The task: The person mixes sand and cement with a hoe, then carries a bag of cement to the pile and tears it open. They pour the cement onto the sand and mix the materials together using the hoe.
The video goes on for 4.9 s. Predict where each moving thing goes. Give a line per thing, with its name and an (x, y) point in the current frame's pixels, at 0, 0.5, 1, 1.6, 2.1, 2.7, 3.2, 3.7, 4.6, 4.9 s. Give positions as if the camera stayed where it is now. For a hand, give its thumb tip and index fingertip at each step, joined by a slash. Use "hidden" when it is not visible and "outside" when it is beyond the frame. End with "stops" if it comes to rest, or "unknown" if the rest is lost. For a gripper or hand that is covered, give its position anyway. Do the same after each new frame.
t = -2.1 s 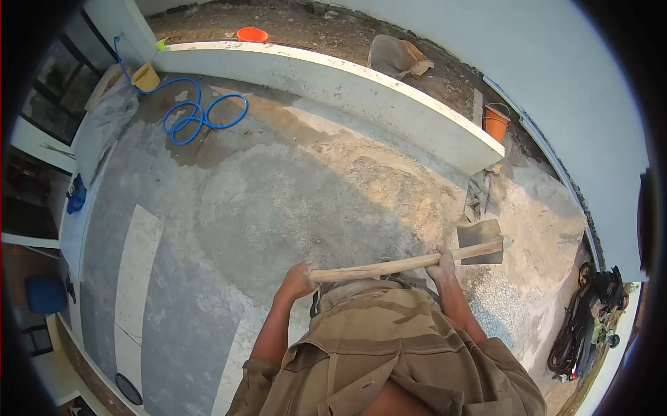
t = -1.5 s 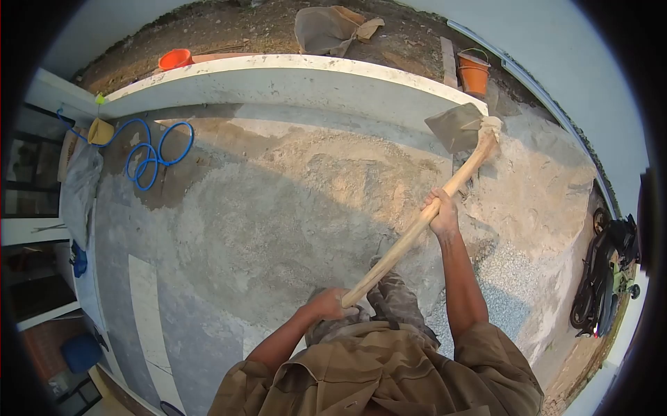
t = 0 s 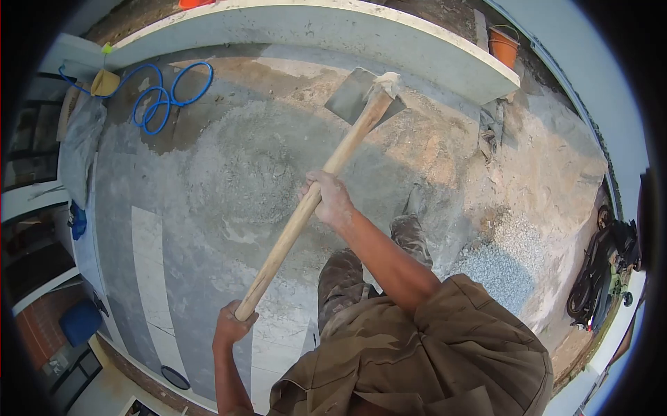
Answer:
wooden-handled hoe: (327, 175) (419, 179) (402, 198) (303, 183) (382, 170) (342, 215) (329, 164) (407, 161) (219, 272) (323, 251)
left hand: (255, 315)/(249, 312) (400, 234)/(388, 233) (393, 231)/(381, 235) (244, 338)/(235, 333) (394, 229)/(380, 230) (284, 282)/(279, 270) (302, 326)/(293, 327) (422, 213)/(418, 221) (127, 345)/(124, 343) (243, 326)/(239, 322)
right hand: (311, 173)/(314, 176) (397, 196)/(396, 198) (394, 183)/(391, 186) (281, 193)/(284, 193) (372, 194)/(372, 195) (360, 179)/(360, 184) (310, 172)/(312, 172) (393, 186)/(391, 189) (259, 220)/(261, 224) (349, 210)/(351, 214)

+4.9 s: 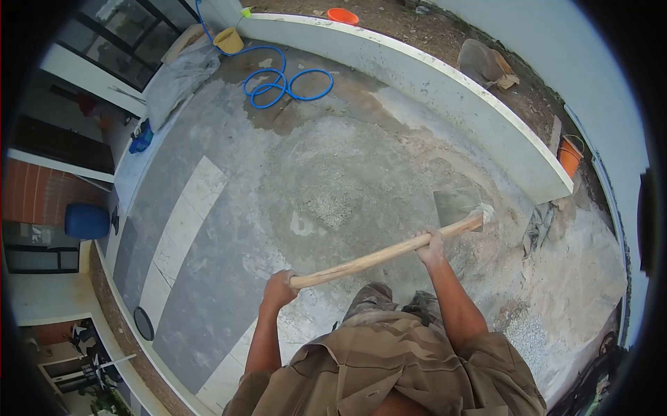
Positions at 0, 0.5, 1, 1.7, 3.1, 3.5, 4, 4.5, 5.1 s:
wooden-handled hoe: (401, 248) (432, 353) (407, 382) (383, 395) hidden hidden hidden hidden hidden
left hand: (296, 284)/(294, 280) (328, 297)/(326, 294) (307, 319)/(306, 318) (237, 320)/(237, 322) (203, 317)/(206, 318) (188, 280)/(192, 281) (150, 234)/(151, 236) (149, 177)/(150, 178) (145, 116)/(146, 118)
right hand: (429, 227)/(429, 231) (460, 361)/(458, 363) (388, 407)/(388, 405) (387, 405)/(385, 401) (310, 328)/(320, 324) (287, 295)/(291, 295) (201, 144)/(207, 143) (206, 130)/(210, 133) (171, 73)/(178, 72)

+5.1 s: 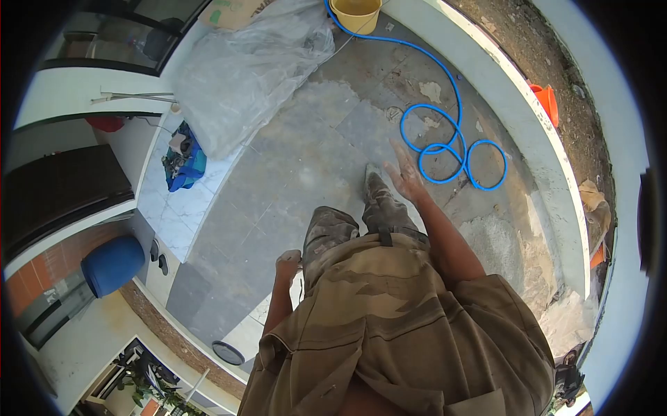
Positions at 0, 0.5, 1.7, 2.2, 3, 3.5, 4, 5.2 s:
brown Rajawali cement bag: (238, 10) (238, 10) (238, 10) (238, 10) (238, 10) outside outside outside
left hand: (298, 255)/(299, 255) (265, 126)/(268, 134) (289, 157)/(290, 168) (281, 98)/(284, 115) (215, 40)/(222, 44) (229, 30)/(242, 36) (208, 23)/(219, 30) (224, 34)/(230, 37)
right hand: (387, 187)/(390, 175) (306, 52)/(312, 61) (320, 109)/(324, 106) (335, 127)/(339, 129) outside outside outside outside

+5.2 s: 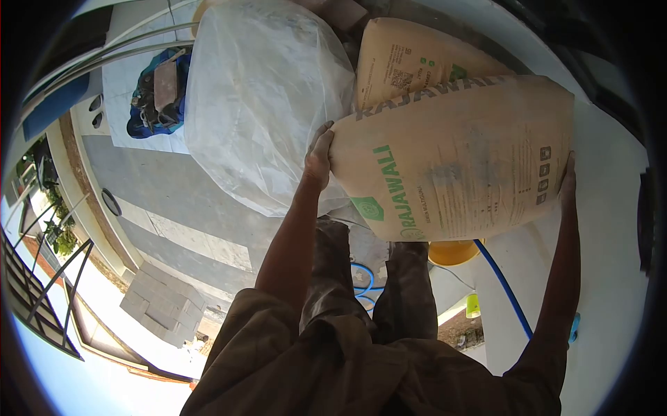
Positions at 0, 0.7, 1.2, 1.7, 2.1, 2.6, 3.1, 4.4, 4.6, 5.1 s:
brown Rajawali cement bag: (453, 158) (440, 167) (440, 171) (407, 184) (365, 211) (256, 287) (243, 281) (250, 272) (246, 275) (262, 272)
left hand: (327, 134)/(334, 124) (315, 160)/(328, 147) (333, 177)/(350, 170) (302, 213)/(317, 202) (291, 224)/(303, 213) (244, 275)/(248, 263) (245, 293)/(257, 284) (224, 283)/(234, 279) (217, 282)/(225, 280) (236, 288)/(238, 279)
right hand: (572, 153)/(559, 147) (568, 129)/(557, 127) unknown

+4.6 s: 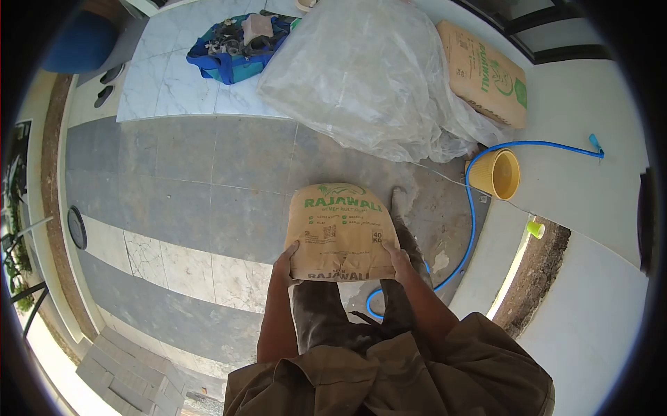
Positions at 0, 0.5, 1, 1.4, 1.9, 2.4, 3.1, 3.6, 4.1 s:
brown Rajawali cement bag: (340, 233) (347, 237) (346, 231) (346, 233) (342, 232) (344, 247) (348, 240) (336, 256) (338, 253)
left hand: (299, 242)/(302, 249) (343, 236)/(326, 242) (312, 249)/(313, 255) (309, 261)/(308, 267) (307, 267)/(306, 273) (302, 280)/(301, 283) (322, 270)/(316, 274) (301, 305)/(297, 306) (310, 295)/(310, 299)
right hand: (388, 242)/(388, 246) (400, 253)/(392, 257) (405, 239)/(407, 243) (397, 237)/(401, 237) (401, 240)/(399, 243) (395, 262)/(397, 261) (403, 250)/(404, 251) (398, 280)/(396, 282) (399, 275)/(396, 276)

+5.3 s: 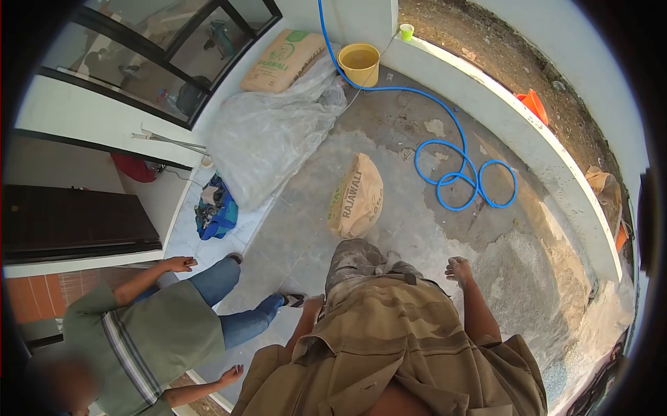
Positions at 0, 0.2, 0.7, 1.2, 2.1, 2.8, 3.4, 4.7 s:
left hand: (325, 300)/(321, 301) (311, 310)/(307, 311) (306, 259)/(309, 261) (356, 318)/(349, 318) unknown
right hand: (451, 260)/(449, 260) (457, 269)/(454, 269) (434, 308)/(431, 308) (446, 340)/(443, 338) (463, 360)/(460, 358) (458, 358)/(456, 356) (442, 345)/(442, 342) (254, 167)/(259, 169)

